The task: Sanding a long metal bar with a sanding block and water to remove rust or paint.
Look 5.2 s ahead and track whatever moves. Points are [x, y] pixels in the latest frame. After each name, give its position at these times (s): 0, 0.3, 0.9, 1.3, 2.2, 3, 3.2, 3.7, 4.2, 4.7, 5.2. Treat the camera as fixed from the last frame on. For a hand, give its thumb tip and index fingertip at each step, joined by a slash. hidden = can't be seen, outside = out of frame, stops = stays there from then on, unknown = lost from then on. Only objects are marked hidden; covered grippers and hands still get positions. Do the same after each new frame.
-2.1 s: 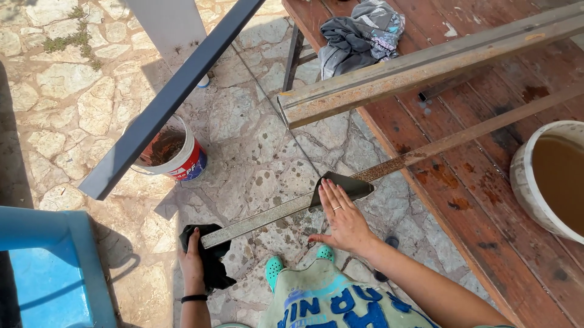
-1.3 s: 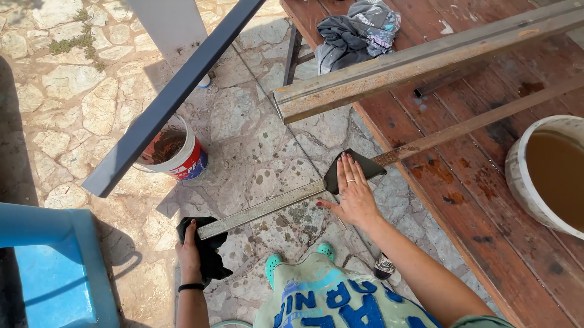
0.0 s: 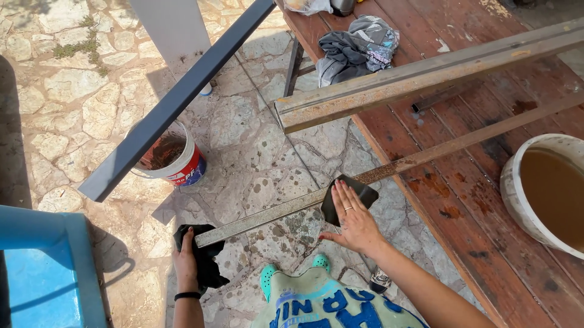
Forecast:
dark sandpaper sheet: [349, 198] [332, 201] [351, 181] [347, 182] [337, 207] [341, 195] [314, 202] [281, 220] [275, 214] [243, 236] [239, 231]
left hand: [193, 229]/[196, 232] [193, 226]/[196, 235] [193, 227]/[196, 234] [192, 229]/[198, 236] [192, 229]/[196, 238] [192, 231]/[197, 233] [199, 223]/[201, 236] [201, 227]/[207, 242] stops
right hand: [318, 232]/[334, 184] [304, 236]/[317, 185] [311, 205]/[334, 163] [308, 210]/[328, 166] [315, 239]/[333, 189] [316, 231]/[333, 182] [282, 240]/[301, 188] [261, 263]/[275, 206] [240, 259]/[263, 205] [221, 279]/[242, 223] [214, 282]/[231, 225]

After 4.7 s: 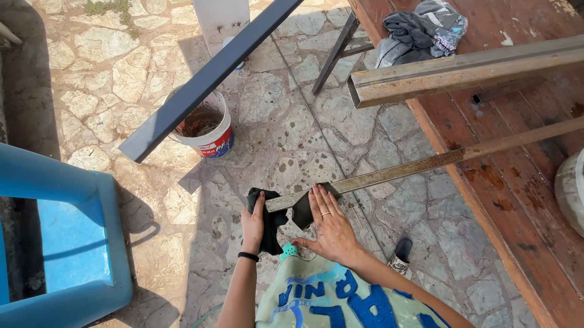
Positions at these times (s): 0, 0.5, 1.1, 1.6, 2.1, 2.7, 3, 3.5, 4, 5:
dark sandpaper sheet: [313, 203] [310, 198] [305, 206] [323, 198] [350, 179] [375, 163] [391, 174] [433, 160] [426, 156] [398, 194]
left hand: [265, 192]/[267, 210] [264, 189]/[265, 207] [264, 191]/[265, 209] [263, 191]/[266, 209] [262, 190]/[263, 210] [257, 191]/[264, 200] [258, 195]/[263, 199] [248, 196]/[250, 193] [254, 190]/[252, 195] [258, 194]/[255, 200]
right hand: [290, 242]/[313, 190] [285, 243]/[303, 191] [285, 250]/[298, 196] [300, 240]/[318, 188] [313, 212]/[337, 168] [337, 172]/[366, 143] [363, 194]/[392, 158] [392, 173]/[427, 146] [383, 165]/[412, 136] [376, 224]/[394, 175]

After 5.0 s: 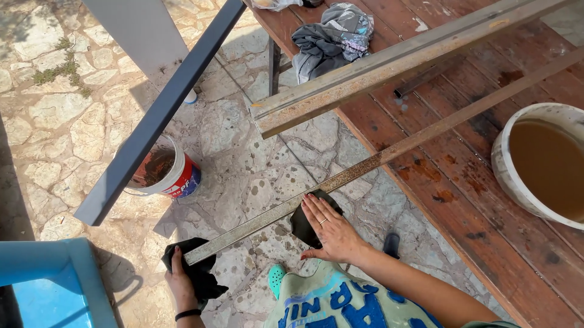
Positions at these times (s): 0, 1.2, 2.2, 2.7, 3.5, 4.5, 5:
dark sandpaper sheet: [314, 218] [346, 179] [344, 174] [327, 191] [234, 239] [375, 160] [386, 154]
dark green rag: [195, 270] [195, 271] [192, 269] [193, 274] [199, 267] [125, 320] [200, 259]
left hand: [179, 249]/[185, 252] [176, 249]/[183, 252] [173, 249]/[179, 253] [179, 248]/[191, 252] [186, 242]/[197, 253] [157, 311]/[130, 310] [240, 233]/[224, 223]
right hand: [300, 253]/[303, 200] [330, 216]/[337, 168] [318, 188]/[339, 151] [302, 208]/[326, 172] [216, 282]/[231, 225] [357, 170]/[379, 139] [371, 165]/[389, 133]

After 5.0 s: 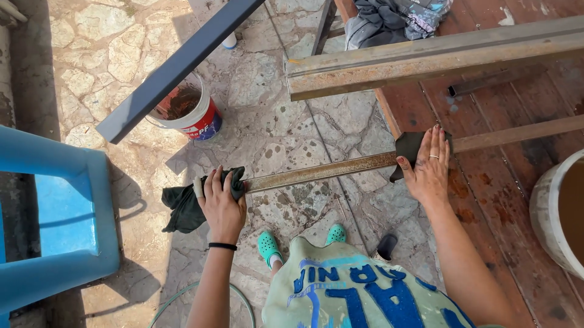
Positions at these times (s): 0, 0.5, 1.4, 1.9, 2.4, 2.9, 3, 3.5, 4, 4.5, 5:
dark sandpaper sheet: [420, 152] [420, 151] [423, 149] [420, 153] [323, 180] [323, 178] [379, 168] [400, 160] [409, 152] [361, 163] [326, 173]
dark green rag: [199, 200] [160, 207] [341, 177] [267, 190] [204, 195] [208, 196] [207, 198] [207, 194] stops
left hand: [244, 188]/[231, 173] [156, 205]/[163, 205] [394, 178]/[382, 150] [291, 193]/[277, 170] [254, 185]/[235, 177] [249, 200]/[234, 184] [251, 201]/[235, 184] [257, 197]/[233, 184] [258, 195]/[230, 184] [256, 187]/[229, 184] [254, 184]/[228, 184]
right hand: [399, 159]/[430, 130] [399, 159]/[431, 131] [398, 158]/[427, 131] [396, 159]/[427, 131] [299, 219]/[320, 168] [294, 209]/[326, 164] [341, 187]/[380, 155] [342, 171]/[388, 144] [352, 160]/[395, 135] [315, 180]/[353, 147] [294, 198]/[329, 153]

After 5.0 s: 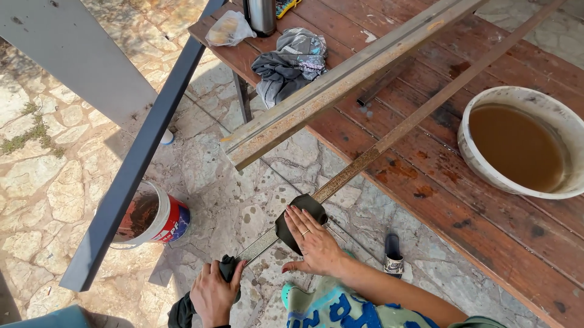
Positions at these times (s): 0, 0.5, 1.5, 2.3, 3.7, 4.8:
dark sandpaper sheet: [300, 222] [312, 210] [320, 198] [370, 162] [301, 227] [274, 240]
left hand: [244, 264]/[220, 277] [241, 265]/[220, 278] [236, 262]/[222, 274] [237, 299]/[221, 274] [235, 283]/[219, 276] [235, 284]/[224, 274]
right hand: [285, 258]/[294, 205] [293, 247]/[304, 198] [283, 238]/[301, 193] [325, 192]/[347, 157] [281, 277]/[278, 220] [253, 300]/[254, 237]

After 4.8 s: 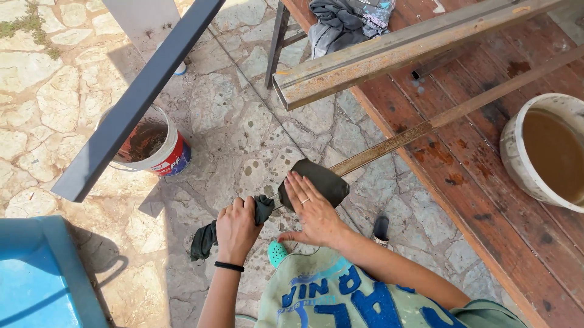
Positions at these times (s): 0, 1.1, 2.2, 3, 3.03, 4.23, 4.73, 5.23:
dark sandpaper sheet: [314, 186] [377, 144] [397, 135] [383, 158] [384, 159] [528, 162] outside [562, 141]
dark green rag: [228, 227] [225, 227] [221, 227] [220, 227] [220, 226] [351, 167] [398, 148] [303, 185]
left hand: [255, 223]/[248, 210] [258, 223]/[245, 211] [254, 222]/[241, 210] [253, 221]/[241, 210] [252, 221]/[241, 209] [367, 161]/[367, 138] [393, 152]/[402, 127] [310, 189]/[280, 165]
right hand: [283, 239]/[293, 179] [323, 179]/[353, 135] [351, 178]/[380, 129] [345, 196]/[362, 143] [346, 206]/[359, 150] [558, 154]/[552, 142] outside [541, 133]/[560, 127]

